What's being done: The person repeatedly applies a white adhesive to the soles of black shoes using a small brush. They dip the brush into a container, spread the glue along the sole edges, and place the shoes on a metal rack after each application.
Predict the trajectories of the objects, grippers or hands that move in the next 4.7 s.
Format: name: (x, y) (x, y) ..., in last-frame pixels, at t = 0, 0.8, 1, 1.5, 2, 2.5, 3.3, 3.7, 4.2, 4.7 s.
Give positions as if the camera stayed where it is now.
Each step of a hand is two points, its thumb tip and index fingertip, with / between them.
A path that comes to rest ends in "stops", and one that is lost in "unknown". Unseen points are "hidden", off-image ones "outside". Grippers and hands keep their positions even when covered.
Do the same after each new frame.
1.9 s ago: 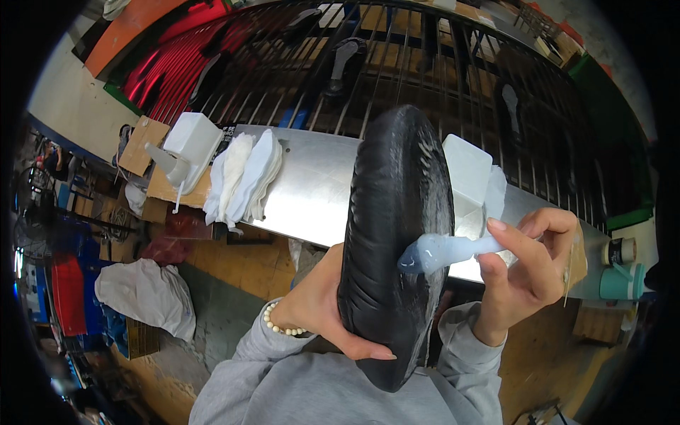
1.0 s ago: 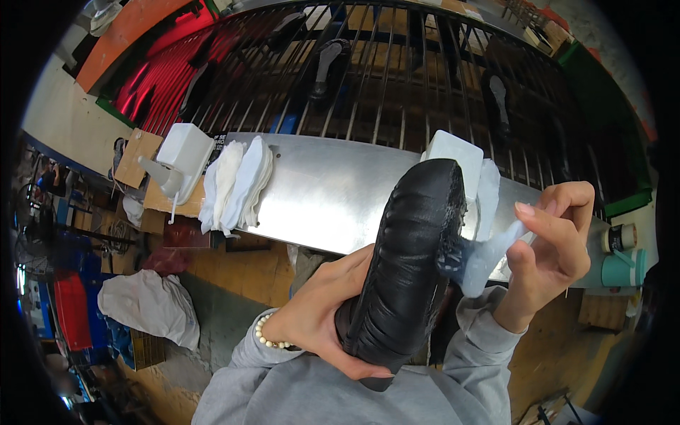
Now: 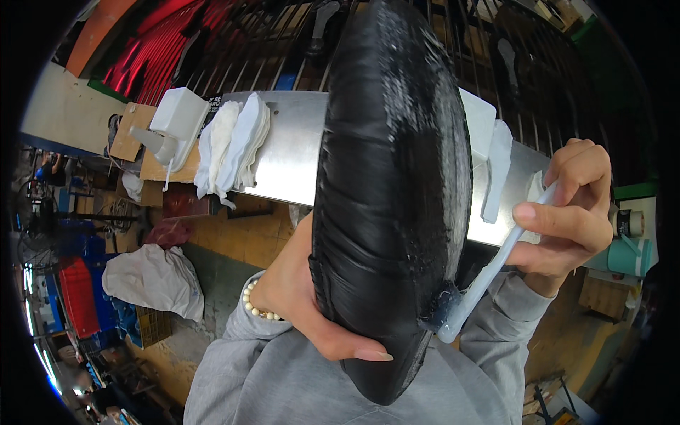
black leather shoe on teal last: (391, 202) (326, 179) (335, 186) (319, 184) (306, 188) (331, 215) (350, 266) (344, 279) (355, 284) (342, 282)
pale blue glue brush: (489, 272) (472, 267) (466, 230) (472, 276) (466, 270) (464, 271) (409, 260) (394, 262) (394, 265) (427, 231)
left hand: (368, 354)/(398, 198) (334, 331)/(350, 194) (338, 339)/(375, 206) (316, 336)/(355, 200) (248, 261)/(276, 160) (264, 191)/(312, 141) (316, 194)/(371, 191) (373, 200)/(413, 205) (362, 214)/(418, 204) (342, 204)/(424, 214)
right hand: (486, 285)/(518, 215) (463, 276)/(490, 222) (460, 242)/(497, 185) (462, 278)/(489, 221) (467, 276)/(488, 220) (456, 277)/(471, 222) (406, 259)/(401, 209) (401, 273)/(383, 205) (408, 274)/(384, 210) (435, 222)/(433, 190)

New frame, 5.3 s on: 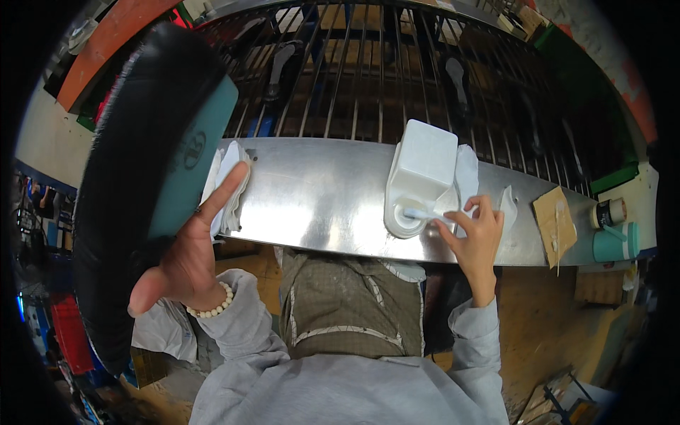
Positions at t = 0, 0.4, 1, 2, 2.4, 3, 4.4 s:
black leather shoe on teal last: (143, 181) (255, 220) (309, 206) (345, 206) (321, 212) (375, 227) (190, 256)
pale blue glue brush: (430, 216) (453, 219) (405, 221) (443, 289) (429, 324) (487, 165) (432, 217)
left hand: (123, 325)/(121, 160) (254, 232)/(184, 202) (352, 256)/(316, 298) (377, 253)/(354, 320) (365, 233)/(329, 285) (399, 270)/(391, 347) (257, 194)/(187, 184)
right hand: (442, 225)/(451, 217) (458, 226)/(463, 215) (399, 242)/(430, 195) (429, 292)/(451, 238) (422, 324)/(437, 282) (470, 184)/(498, 143) (442, 225)/(451, 215)

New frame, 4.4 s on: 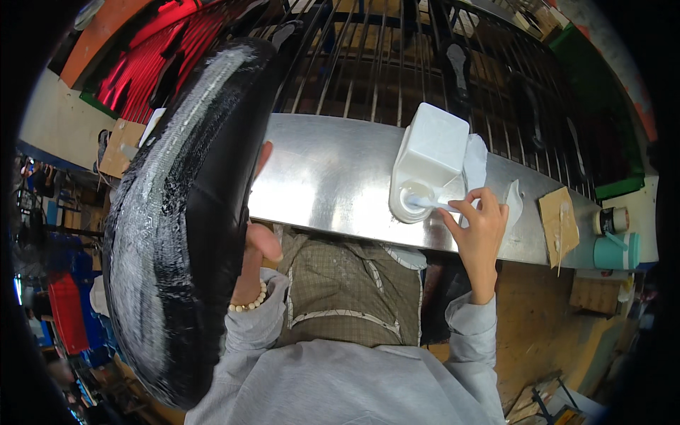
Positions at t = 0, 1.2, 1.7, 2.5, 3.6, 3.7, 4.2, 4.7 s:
black leather shoe on teal last: (186, 228) (314, 185) (325, 188) (327, 215) (356, 258) (361, 264) (334, 271) (318, 239)
pale blue glue brush: (438, 204) (417, 224) (437, 259) (427, 269) (410, 275) (410, 275) (414, 258) (451, 217)
left hand: (260, 166)/(187, 152) (355, 199)/(323, 214) (357, 200)/(325, 193) (336, 187)/(268, 138) (383, 293)/(381, 196) (387, 315)/(407, 222) (334, 300)/(364, 224) (237, 265)/(305, 192)
right hand: (448, 213)/(458, 204) (408, 247)/(441, 193) (421, 272)/(444, 206) (417, 280)/(438, 219) (403, 285)/(409, 211) (402, 283)/(408, 212) (414, 256)/(411, 221) (454, 224)/(455, 213)

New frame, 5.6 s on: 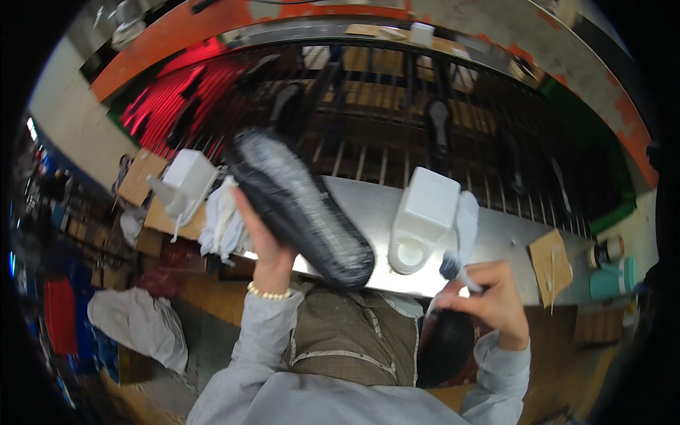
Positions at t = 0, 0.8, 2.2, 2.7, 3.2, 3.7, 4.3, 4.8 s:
black leather shoe on teal last: (301, 209) (363, 227) (298, 260) (351, 269) (354, 268) (356, 270) (349, 264) (296, 222)
pale blue glue brush: (463, 276) (446, 143) (434, 263) (402, 267) (420, 276) (450, 224) (388, 321) (522, 240)
white sole filler pad: (437, 302) (365, 253) (298, 238) (361, 257) (368, 264) (371, 267) (357, 242) (299, 183)
left hand: (229, 194)/(266, 171) (280, 215)/(359, 194) (256, 219)/(306, 204) (270, 232)/(339, 213) (286, 241)/(337, 221) (270, 237)/(337, 220) (278, 219)/(341, 208) (308, 211)/(335, 211)
right hand: (442, 303)/(444, 296) (362, 215)/(375, 193) (444, 272)/(450, 261) (419, 265)/(429, 237) (436, 269)/(446, 240) (457, 247)/(476, 220) (397, 319)/(398, 303) (521, 258)/(517, 257)

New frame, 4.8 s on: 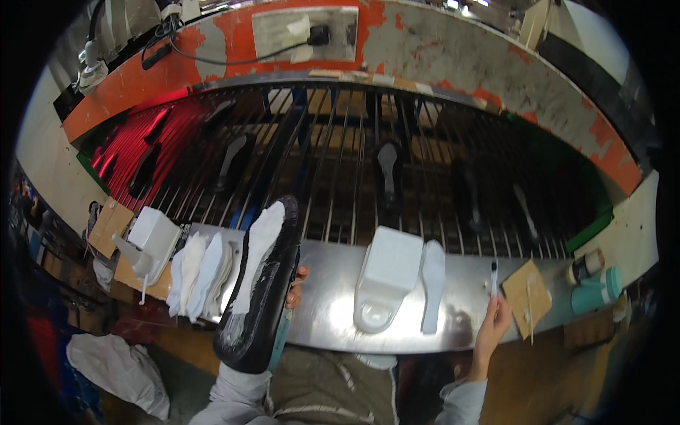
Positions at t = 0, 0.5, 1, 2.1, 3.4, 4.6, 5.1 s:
black leather shoe on teal last: (260, 285) (297, 172) (308, 122) stops
pale blue glue brush: (494, 282) (482, 294) (478, 308) (475, 303) (408, 316) (392, 345) (355, 311)
white sole filler pad: (258, 250) (297, 160) (313, 107) stops
black leather shoe with white padded bottom: (388, 175) (388, 175) (388, 175) (366, 178) (200, 312) (281, 333) (309, 337)
left hand: (269, 278)/(296, 277) (281, 178)/(301, 180) (263, 158)/(270, 195) (366, 162)/(368, 168) (158, 318)/(224, 296) (226, 348)/(267, 290) (239, 364)/(298, 310)
right hand: (494, 300)/(490, 298) (485, 309)/(483, 311) (479, 322)/(481, 317) (475, 321)/(478, 317) (419, 325)/(418, 315) (409, 329)/(415, 314) (368, 328)/(382, 292)

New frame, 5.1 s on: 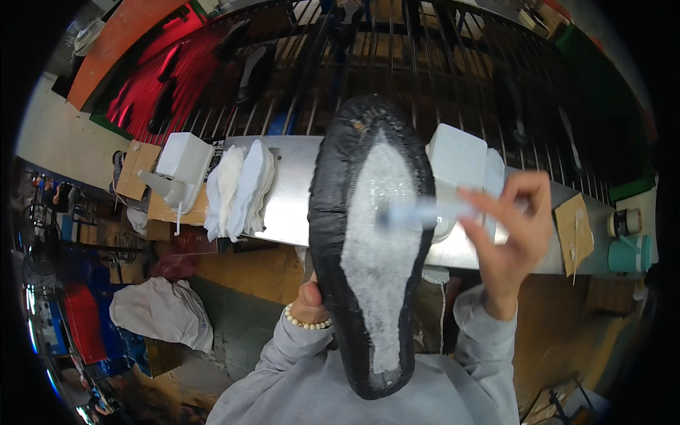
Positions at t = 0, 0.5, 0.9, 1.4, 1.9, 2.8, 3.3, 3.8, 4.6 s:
pale blue glue brush: (430, 211) (459, 229) (457, 225) (459, 229) (426, 270) (499, 187) (486, 291) (485, 318) (471, 264)
black leather shoe with white padded bottom: (372, 244) (315, 247) (257, 276) (289, 235) (366, 222) (416, 256) (414, 244) (414, 249) (379, 253)
left hand: (292, 284)/(355, 214) (246, 204)/(339, 184) (194, 260)/(284, 201) (204, 269)/(240, 172) (368, 334)/(380, 215) (400, 370)/(413, 242) (398, 377)/(393, 203) (399, 385)/(392, 187) (378, 354)/(376, 196)
right hand: (442, 233)/(464, 189) (475, 242)/(487, 228) (463, 234)/(474, 224) (472, 234)/(477, 226) (425, 282)/(454, 234) (495, 220)/(535, 186) (476, 287)/(511, 229) (478, 309)/(507, 261) (456, 281)/(475, 241)

